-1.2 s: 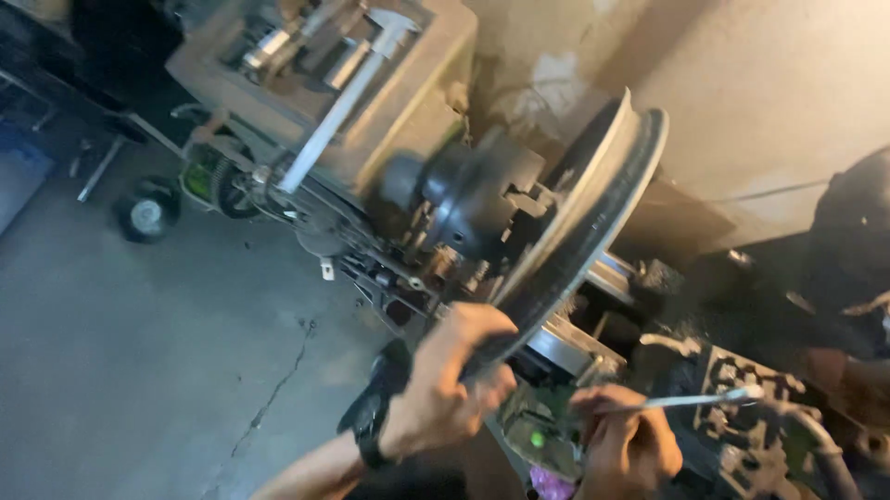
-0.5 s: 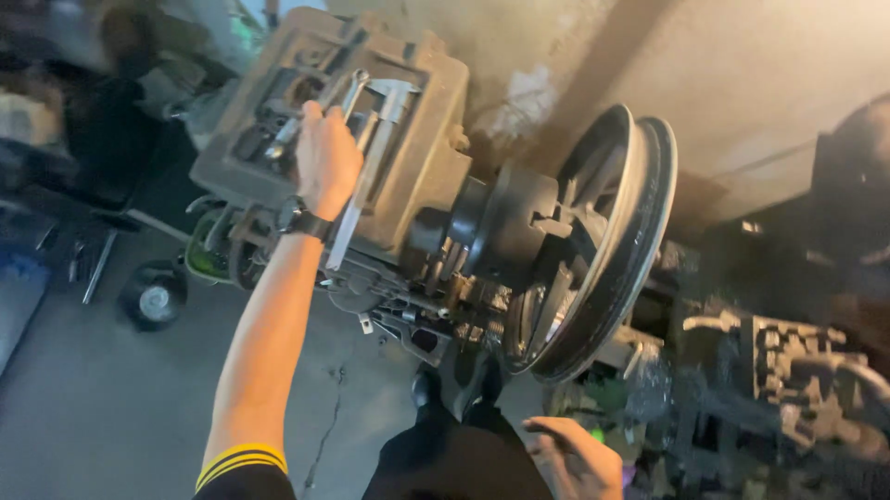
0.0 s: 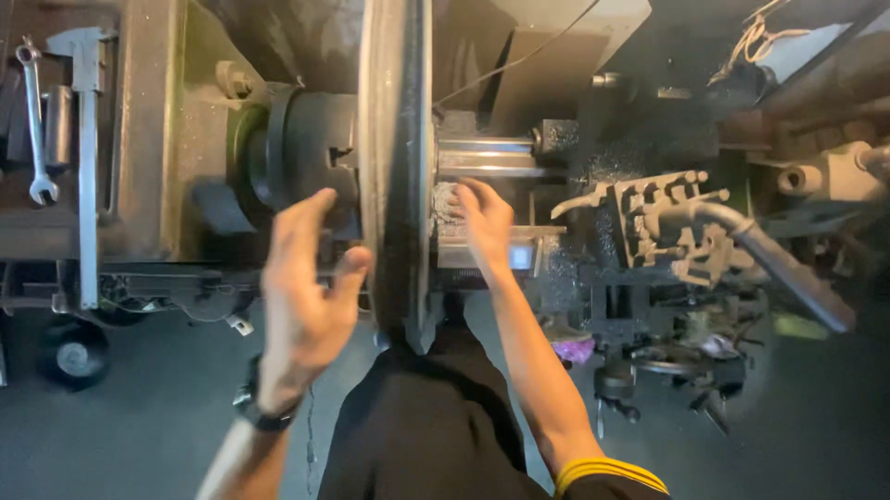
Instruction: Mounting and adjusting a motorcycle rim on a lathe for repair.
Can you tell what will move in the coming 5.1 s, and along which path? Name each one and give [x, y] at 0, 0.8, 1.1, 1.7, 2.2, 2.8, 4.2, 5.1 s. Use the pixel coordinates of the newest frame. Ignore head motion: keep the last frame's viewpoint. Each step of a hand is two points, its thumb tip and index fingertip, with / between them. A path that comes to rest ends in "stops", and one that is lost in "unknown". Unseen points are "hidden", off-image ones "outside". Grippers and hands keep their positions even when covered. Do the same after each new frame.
spoked motorcycle wheel rim: [396, 167] [395, 154] [389, 155] [387, 155] [387, 154] [389, 152] [401, 143] [401, 145]
left hand: [362, 246]/[328, 197] [383, 218]/[382, 218] [380, 217]/[377, 219] [379, 212]/[373, 222] [373, 214]/[366, 207] [383, 220]/[379, 205] [380, 225]/[375, 218] [383, 219]/[379, 207]
right hand: [462, 192]/[461, 185] [423, 180]/[423, 181] [429, 180]/[430, 170] [423, 181]/[423, 179] [425, 180]/[424, 181] [427, 182]/[426, 176] [441, 177]/[436, 177] [444, 180]/[436, 172]

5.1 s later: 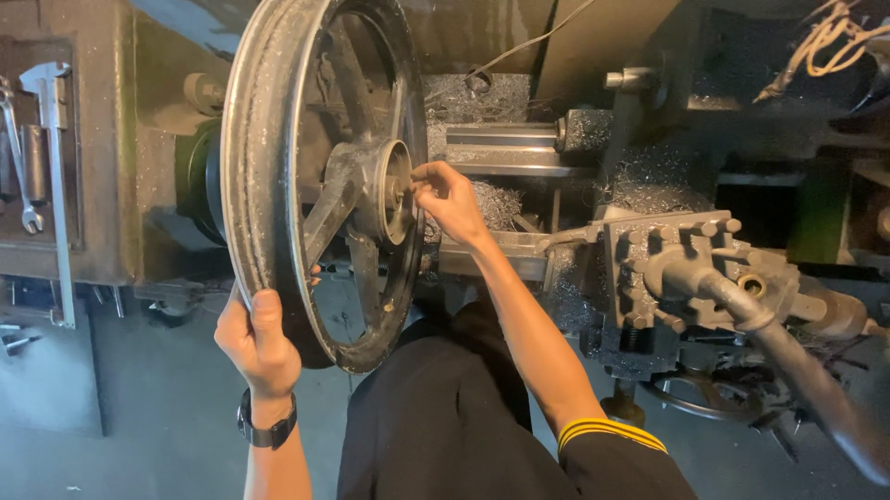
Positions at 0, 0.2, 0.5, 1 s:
spoked motorcycle wheel rim: [324, 181] [320, 184] [311, 192] [248, 207]
left hand: [264, 291]/[282, 262] [263, 290]/[281, 260] [258, 296]/[281, 261] [233, 318]/[218, 288]
right hand: [418, 194]/[413, 180] [403, 201]/[403, 184] [402, 203]/[403, 192] [427, 230]/[427, 260]

